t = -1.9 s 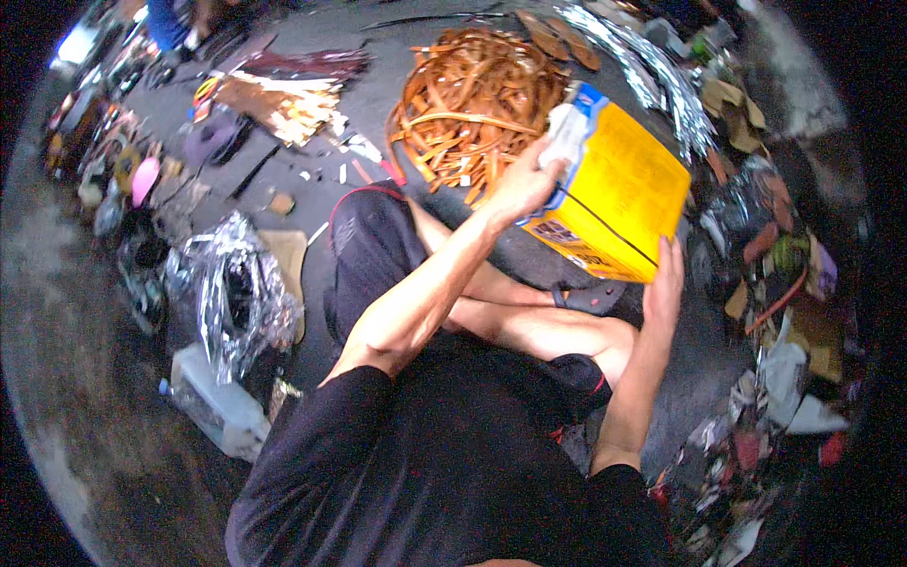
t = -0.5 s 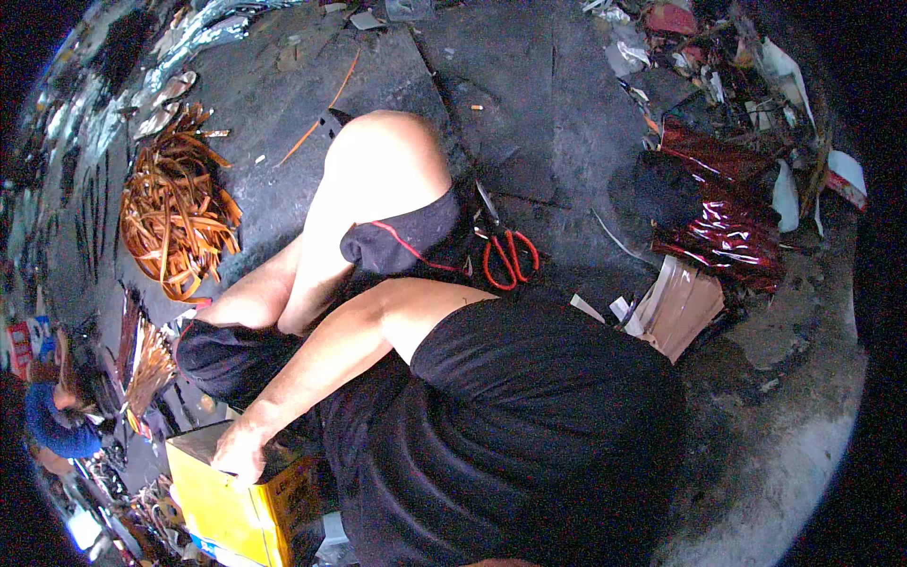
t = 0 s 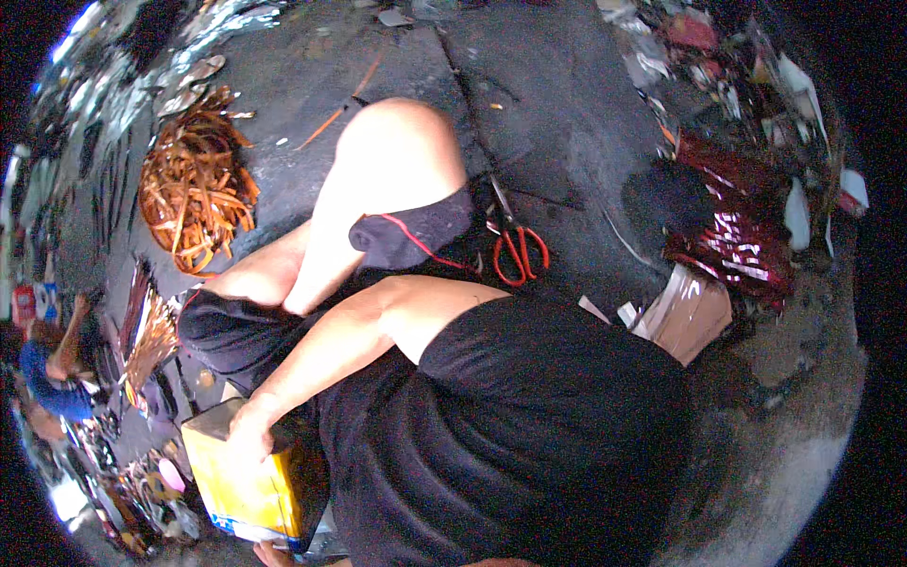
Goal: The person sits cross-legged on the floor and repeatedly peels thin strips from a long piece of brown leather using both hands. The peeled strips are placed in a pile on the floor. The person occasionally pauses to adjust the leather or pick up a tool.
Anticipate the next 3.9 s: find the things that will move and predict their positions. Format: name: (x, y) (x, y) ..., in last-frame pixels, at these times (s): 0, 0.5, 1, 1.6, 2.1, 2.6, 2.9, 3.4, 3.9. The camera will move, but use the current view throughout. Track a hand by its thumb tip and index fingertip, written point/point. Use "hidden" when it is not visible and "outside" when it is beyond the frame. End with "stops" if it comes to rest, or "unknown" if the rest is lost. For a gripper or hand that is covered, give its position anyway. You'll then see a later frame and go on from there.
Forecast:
yellow tin can: (255, 475) (264, 468) (239, 448) (239, 448) (239, 448) hidden hidden hidden hidden
red-handled scissors: (516, 244) (516, 244) (516, 244) (516, 244) (516, 244) hidden hidden hidden (574, 246)
left hand: (262, 523)/(263, 514) (234, 528)/(222, 535) (168, 480)/(147, 477) (118, 389)/(96, 369) (135, 188)/(135, 157) (244, 244)/(242, 223) (264, 252)/(269, 236) (272, 260)/(278, 240) (257, 270)/(262, 246)
right hand: (262, 468)/(253, 460) (311, 292)/(270, 256) (491, 148)/(489, 142) (534, 198)/(542, 183) (537, 206)/(547, 189) (535, 206)/(543, 188) (529, 207)/(540, 188) (517, 218)/(523, 195) (559, 222)/(576, 215)

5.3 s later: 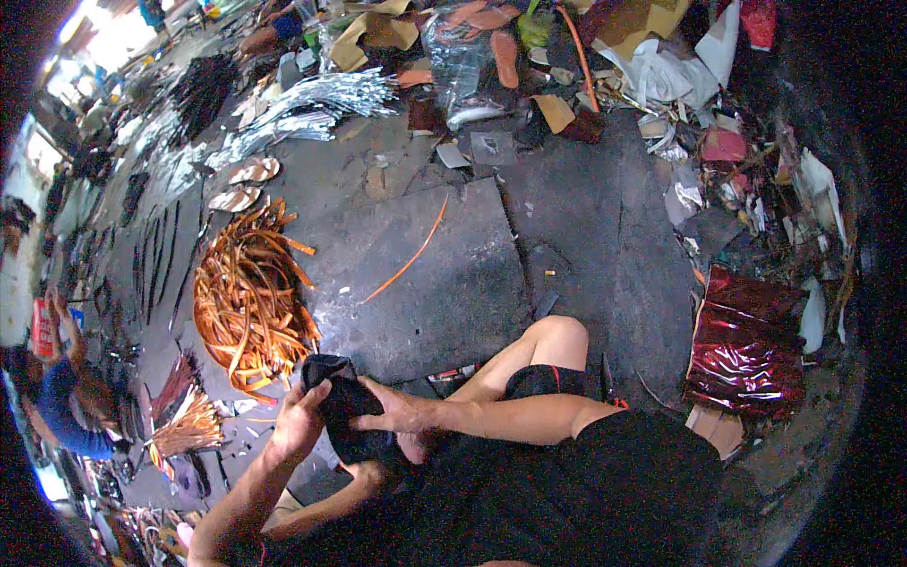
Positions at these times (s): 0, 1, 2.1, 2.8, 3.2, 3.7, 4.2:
black cloth: (347, 408) (455, 32) stops
small white plastic tub: hidden hidden hidden (419, 119) (424, 116) (397, 149) (362, 238)
tan sole-shaped scrap: hidden hidden hidden (451, 80) (429, 116) stops
left hand: (324, 385)/(334, 373) (310, 394)/(318, 394) (350, 324)/(333, 295) (383, 338)/(355, 294) (383, 339)/(356, 293) (375, 335)/(354, 293) (362, 315)/(359, 312)
right hand: (352, 430)/(346, 379) (467, 43)/(472, 54) (408, 157)/(426, 140) (446, 91)/(463, 83) (412, 129)/(444, 104) (389, 166)/(422, 133) (359, 261)/(387, 215)

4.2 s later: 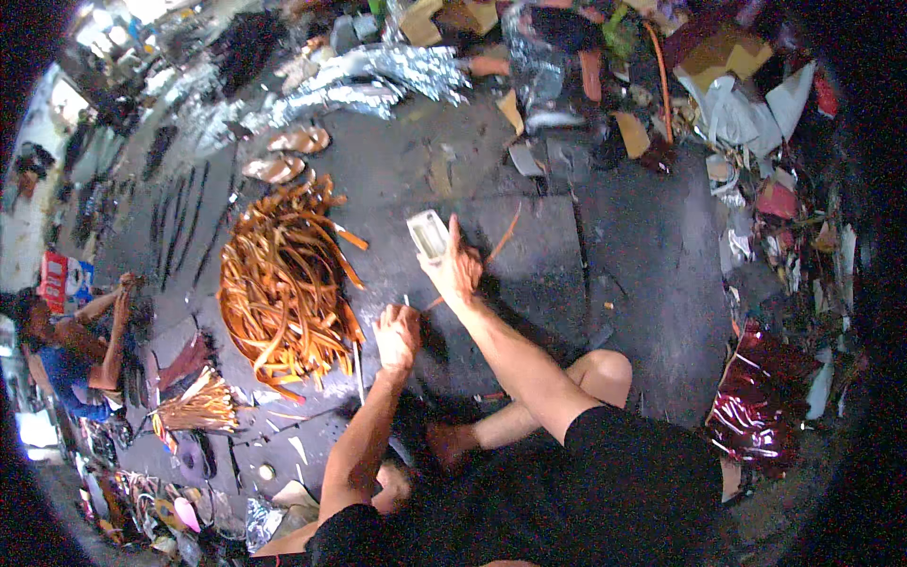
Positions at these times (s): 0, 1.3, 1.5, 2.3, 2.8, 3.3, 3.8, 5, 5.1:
long brown leather strap: hidden hidden hidden (366, 346) (472, 316) (479, 278) (487, 277) (490, 267) (489, 270)
left hand: (416, 318)/(413, 314) (247, 268)/(239, 253) (251, 261)/(248, 250) (335, 348)/(328, 345) (397, 324)/(389, 328) (424, 306)/(420, 305) (426, 311)/(424, 306) (422, 306)/(425, 303) (420, 307)/(422, 306)
right hand: (422, 259)/(461, 216) (654, 383)/(680, 366) (653, 384)/(680, 367) (549, 273)/(567, 254) (540, 310)/(544, 311) (514, 239)/(523, 221) (428, 268)/(435, 228) (554, 266)/(554, 240) (548, 269)/(547, 243)

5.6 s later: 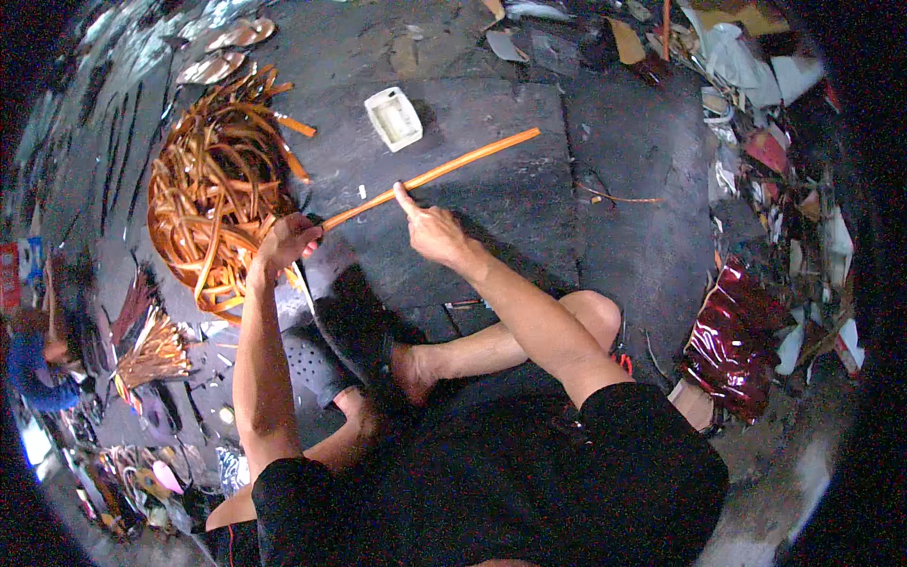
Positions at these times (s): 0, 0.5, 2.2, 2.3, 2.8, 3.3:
long brown leather strap: (429, 174) (419, 180) (420, 188) (414, 185) (424, 182) (424, 181)
right hand: (413, 223)/(401, 180) (372, 246)/(348, 207) (382, 234)/(376, 198) (375, 237)/(368, 201) (440, 182)/(447, 155) (540, 145)/(529, 119)

